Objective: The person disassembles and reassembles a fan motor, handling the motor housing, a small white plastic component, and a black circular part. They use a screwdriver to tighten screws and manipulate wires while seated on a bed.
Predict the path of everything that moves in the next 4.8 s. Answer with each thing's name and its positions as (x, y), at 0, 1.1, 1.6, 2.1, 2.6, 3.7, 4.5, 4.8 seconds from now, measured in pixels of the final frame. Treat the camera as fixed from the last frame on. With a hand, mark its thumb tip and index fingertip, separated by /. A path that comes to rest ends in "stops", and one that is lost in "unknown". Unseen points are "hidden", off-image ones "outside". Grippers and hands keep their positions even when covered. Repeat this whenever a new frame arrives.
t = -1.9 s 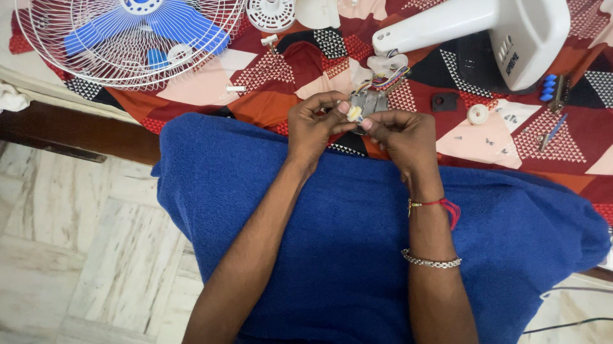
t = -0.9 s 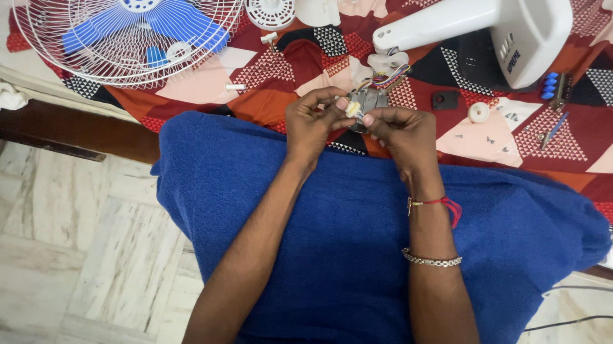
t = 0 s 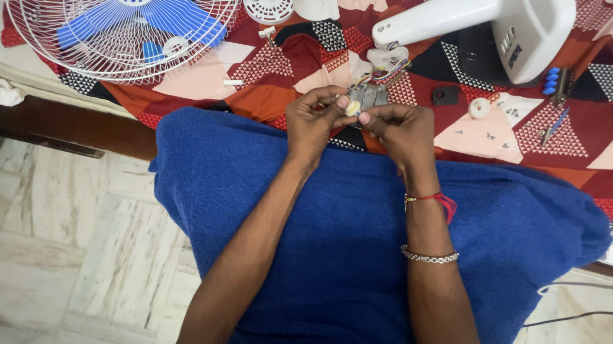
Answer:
left hand: (347, 100)/(347, 91) (345, 100)/(348, 92) (345, 101)/(349, 92) (346, 100)/(348, 92) (347, 101)/(349, 91) (351, 105)/(351, 94) (342, 96)/(343, 87) (336, 94)/(338, 86)
right hand: (361, 118)/(364, 116) (361, 124)/(363, 126) (357, 125)/(364, 127) (357, 124)/(363, 125) (358, 123)/(365, 125) (361, 125)/(368, 126) (363, 126)/(366, 126) (388, 94)/(383, 102)

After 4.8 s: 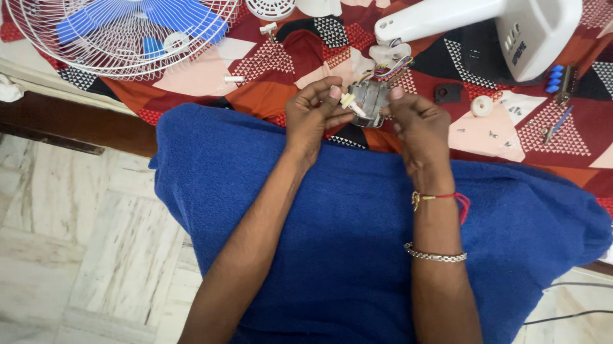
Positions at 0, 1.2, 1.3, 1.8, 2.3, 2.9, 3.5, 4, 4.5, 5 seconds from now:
small white plastic gear shaft: (350, 101) (353, 98) (354, 96) (353, 88) (357, 90) (357, 95) stops
right hand: (391, 91)/(387, 100) (370, 103)/(373, 95) (378, 96)/(377, 90) (364, 95)/(363, 98) (369, 99)/(376, 80) (368, 101)/(370, 89) (366, 102)/(369, 91) (367, 103)/(368, 93) (366, 101)/(368, 90) (363, 101)/(366, 87)

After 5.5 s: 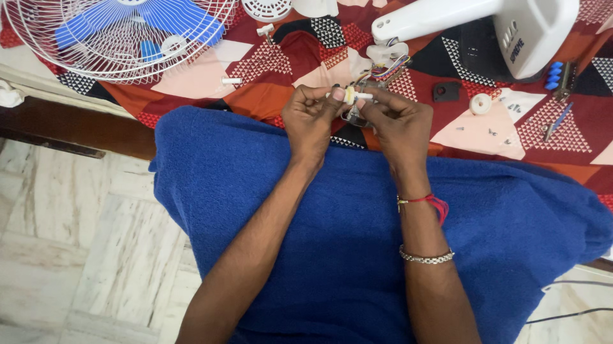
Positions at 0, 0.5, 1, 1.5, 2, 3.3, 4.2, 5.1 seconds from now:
small white plastic gear shaft: (351, 95) (351, 96) (346, 92) (341, 87) (345, 88) (334, 81) (326, 84) (356, 87)
thin blue stick tool with white tip: hidden hidden hidden hidden hidden (435, 107) (429, 109) (435, 120)
left hand: (337, 92)/(331, 92) (338, 92)/(331, 93) (331, 88)/(327, 91) (324, 84)/(326, 88) (329, 88)/(327, 91) (320, 86)/(318, 84) (308, 82)/(311, 87) (322, 87)/(325, 84)
right hand: (360, 102)/(364, 87) (360, 103)/(362, 89) (360, 103)/(368, 85) (365, 102)/(368, 90) (364, 101)/(365, 91) (426, 109)/(439, 94) (441, 114)/(454, 98) (369, 94)/(369, 83)

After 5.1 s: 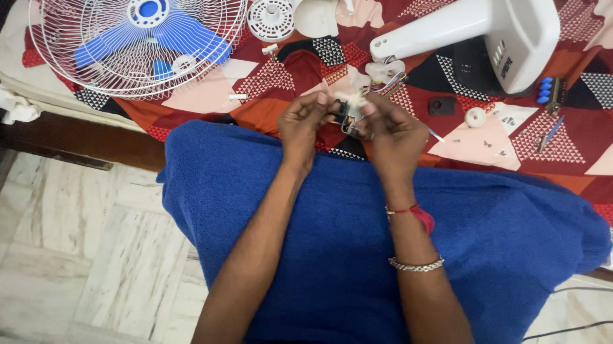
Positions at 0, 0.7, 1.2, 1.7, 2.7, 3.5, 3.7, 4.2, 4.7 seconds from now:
small white plastic gear shaft: (354, 100) (410, 106) (422, 109) (421, 85) (348, 120) (349, 120) (349, 120) stops
metal fan motor with black gearbox: (356, 118) (365, 119) (366, 119) (366, 106) (367, 107) stops
left hand: (323, 101)/(326, 98) (328, 116)/(332, 101) (331, 114)/(330, 103) (333, 110)/(337, 127) (328, 117)/(336, 126) (334, 117)/(334, 117) (331, 122)/(331, 111) (335, 119)/(339, 115) (335, 120)/(340, 114)
right hand: (366, 107)/(366, 97) (423, 119)/(415, 122) (432, 122)/(424, 120) (441, 96)/(430, 93) (357, 124)/(361, 115) (354, 128)/(357, 114) (354, 129)/(359, 117) (353, 128)/(360, 121) (359, 129)/(363, 123)

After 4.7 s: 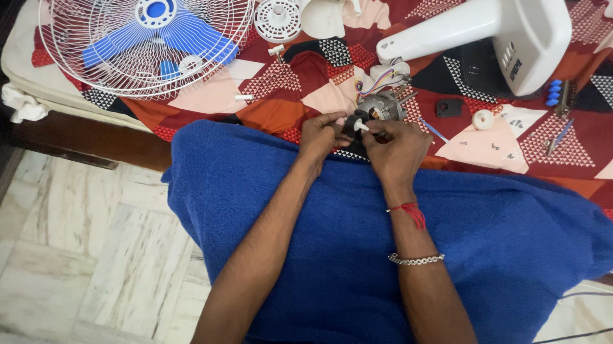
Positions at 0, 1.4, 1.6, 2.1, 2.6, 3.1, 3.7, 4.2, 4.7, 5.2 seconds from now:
small white plastic gear shaft: (359, 125) (359, 126) (359, 125) (356, 130) (353, 124) (351, 117) (347, 111) (349, 113) (340, 110) (333, 112)
metal fan motor with black gearbox: (379, 110) (381, 110) (381, 111) (378, 113) (376, 110) (373, 106) (372, 106) (372, 103) (365, 105) (364, 106)
left hand: (342, 120)/(347, 115) (341, 122)/(349, 118) (342, 123)/(349, 117) (343, 122)/(349, 118) (339, 120)/(347, 115) (348, 124)/(345, 114) (345, 115)/(340, 113) (342, 117)/(343, 113) (334, 113)/(335, 110) (330, 112)/(329, 111)
right hand: (367, 131)/(370, 125) (362, 132)/(369, 123) (362, 132)/(369, 123) (365, 138)/(372, 121) (361, 130)/(365, 124) (366, 122)/(367, 114) (413, 106)/(415, 100) (357, 117)/(360, 109) (378, 106)/(382, 95) (485, 124)/(510, 104)

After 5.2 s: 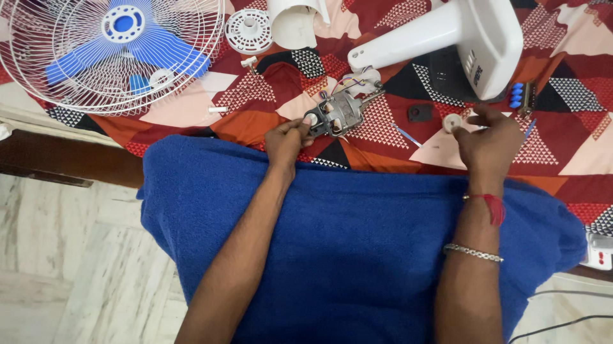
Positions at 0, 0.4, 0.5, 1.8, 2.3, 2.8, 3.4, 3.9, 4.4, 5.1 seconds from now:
round white plastic gear: (452, 123) (451, 124) (450, 125) (345, 115) (331, 122) (442, 127) hidden hidden (450, 123) (450, 123)
black plastic gearbox cover: (420, 113) (420, 113) (420, 113) (420, 113) (420, 113) (420, 113) (419, 113) (426, 96) (341, 100) (321, 121)
right hand: (454, 126)/(475, 106) (445, 134)/(448, 111) (444, 135)/(444, 113) (341, 125)/(345, 93) (327, 135)/(336, 112) (440, 127)/(464, 114) (420, 128)/(428, 90) (420, 114)/(457, 74) (348, 110)/(345, 98) (331, 130)/(330, 114)

